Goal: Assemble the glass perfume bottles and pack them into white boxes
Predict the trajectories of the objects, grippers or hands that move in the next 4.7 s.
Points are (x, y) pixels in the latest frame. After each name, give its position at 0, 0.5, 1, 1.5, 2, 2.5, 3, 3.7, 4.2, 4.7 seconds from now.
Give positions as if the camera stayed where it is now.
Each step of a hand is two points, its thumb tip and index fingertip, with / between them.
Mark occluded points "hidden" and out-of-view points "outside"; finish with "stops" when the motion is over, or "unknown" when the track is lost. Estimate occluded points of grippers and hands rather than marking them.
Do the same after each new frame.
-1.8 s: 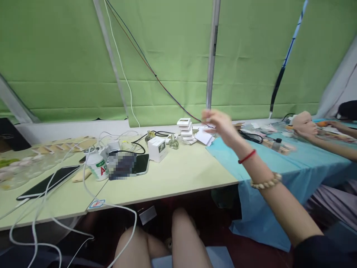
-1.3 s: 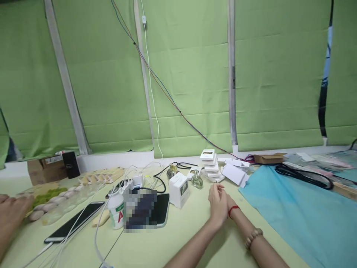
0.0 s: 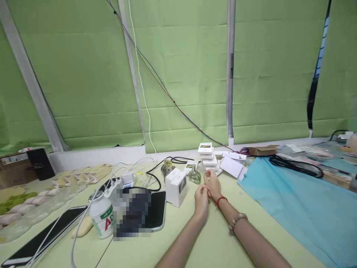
plain white cardboard insert sleeve: (233, 167) (235, 167) (230, 167) (214, 171) (211, 181) (210, 188) (210, 190) (212, 194) stops
left hand: (208, 189)/(209, 191) (213, 191)/(215, 192) (207, 188)/(209, 190) (207, 179)/(205, 176) (200, 177)/(206, 178) (202, 180)/(206, 179) (198, 180)/(204, 178) (200, 182)/(206, 181) (201, 181)/(206, 181) (200, 182)/(200, 173)
right hand: (207, 177)/(205, 174) (227, 164)/(228, 161) (231, 172)/(236, 164) (213, 180)/(214, 178) (222, 176)/(220, 173) (205, 181)/(206, 175) (208, 180)/(214, 169) (213, 178)/(211, 176) stops

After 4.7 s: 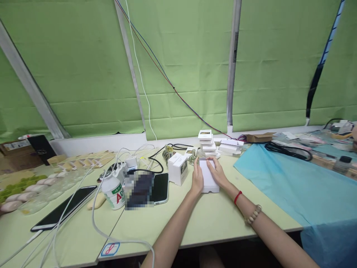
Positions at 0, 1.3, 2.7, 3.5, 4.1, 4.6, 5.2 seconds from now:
plain white cardboard insert sleeve: (209, 176) (209, 178) (210, 180) (210, 182) (207, 177) (204, 176) (202, 174)
left hand: (199, 164)/(199, 157) (198, 165)/(199, 164) (202, 165)/(202, 162) (203, 166)/(202, 164) (199, 163)/(198, 166) (202, 163)/(203, 166) (201, 163)/(203, 166)
right hand: (208, 161)/(207, 159) (210, 161)/(208, 161) (209, 161)/(210, 164) (207, 163)/(206, 163) (213, 159)/(211, 156) (212, 145)/(205, 147) (208, 142)/(203, 138)

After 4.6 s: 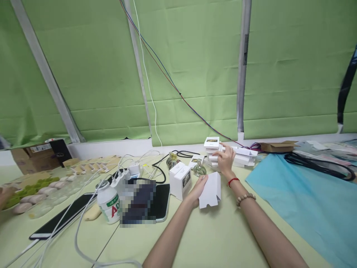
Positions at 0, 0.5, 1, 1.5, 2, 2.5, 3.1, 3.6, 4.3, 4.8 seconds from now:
plain white cardboard insert sleeve: (210, 191) (208, 188) (209, 193) (202, 183) (200, 172) (199, 168) (198, 159) (217, 150) (213, 163) (214, 154)
white printed perfume box: (212, 142) (213, 141) (219, 157) (220, 173) (214, 175) (215, 182) (213, 180) (213, 177) (218, 178) (218, 176)
left hand: (209, 175)/(209, 178) (207, 175)/(210, 178) (207, 173)/(214, 180) (206, 172)/(210, 185) (204, 172)/(208, 172) (203, 174)/(205, 170) (208, 169)/(212, 176) (213, 179)/(201, 167) (215, 181)/(203, 169) (216, 183)/(206, 171)
right hand: (220, 154)/(212, 156) (216, 151)/(209, 146) (225, 140)/(216, 138) (221, 157)/(212, 158) (213, 170)/(199, 150) (204, 186)/(185, 150) (199, 172)/(189, 147) (210, 147)/(213, 128) (206, 156)/(206, 141) (210, 146)/(216, 137)

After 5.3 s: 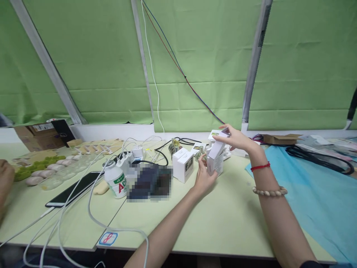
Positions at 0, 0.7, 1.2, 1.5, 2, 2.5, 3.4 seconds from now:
plain white cardboard insert sleeve: (216, 149) (214, 145) (214, 144) (211, 143) (210, 148) (205, 154) (202, 149)
white printed perfume box: (215, 164) (210, 164) (213, 165) (210, 165) (211, 166) (207, 164) (210, 166)
left hand: (215, 171)/(206, 155) (210, 170)/(205, 155) (211, 170)/(205, 158) (210, 165)/(203, 157) (211, 165)/(204, 158) (206, 163)/(199, 155) (198, 156)/(200, 155)
right hand: (214, 137)/(218, 129) (211, 134)/(213, 130) (209, 140)/(215, 133) (207, 134)/(214, 131) (206, 139)/(213, 133) (206, 149)/(209, 148) (209, 153)/(208, 152)

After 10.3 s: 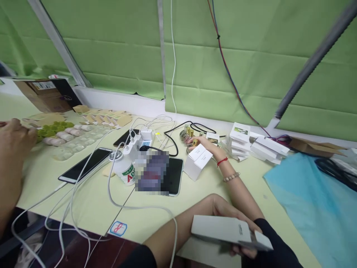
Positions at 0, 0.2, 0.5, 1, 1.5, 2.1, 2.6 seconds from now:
white printed perfume box: (226, 231) (218, 224) (225, 213) (223, 171) (228, 177) (232, 180) (232, 180)
round glass perfume bottle with gold cap: (191, 141) (193, 139) (237, 134) (255, 160) (242, 160) (235, 163) (235, 163)
left hand: (251, 232)/(257, 243) (232, 219)/(248, 222) (228, 191)/(229, 182) (227, 167)/(221, 163) (230, 171)/(220, 167) (226, 167)/(223, 156) (233, 172)/(228, 159)
right hand: (190, 149)/(188, 144) (196, 147)/(193, 140) (235, 130)/(238, 118) (254, 158)/(250, 146) (238, 160)/(234, 152) (229, 165)/(229, 161) (231, 167)/(228, 165)

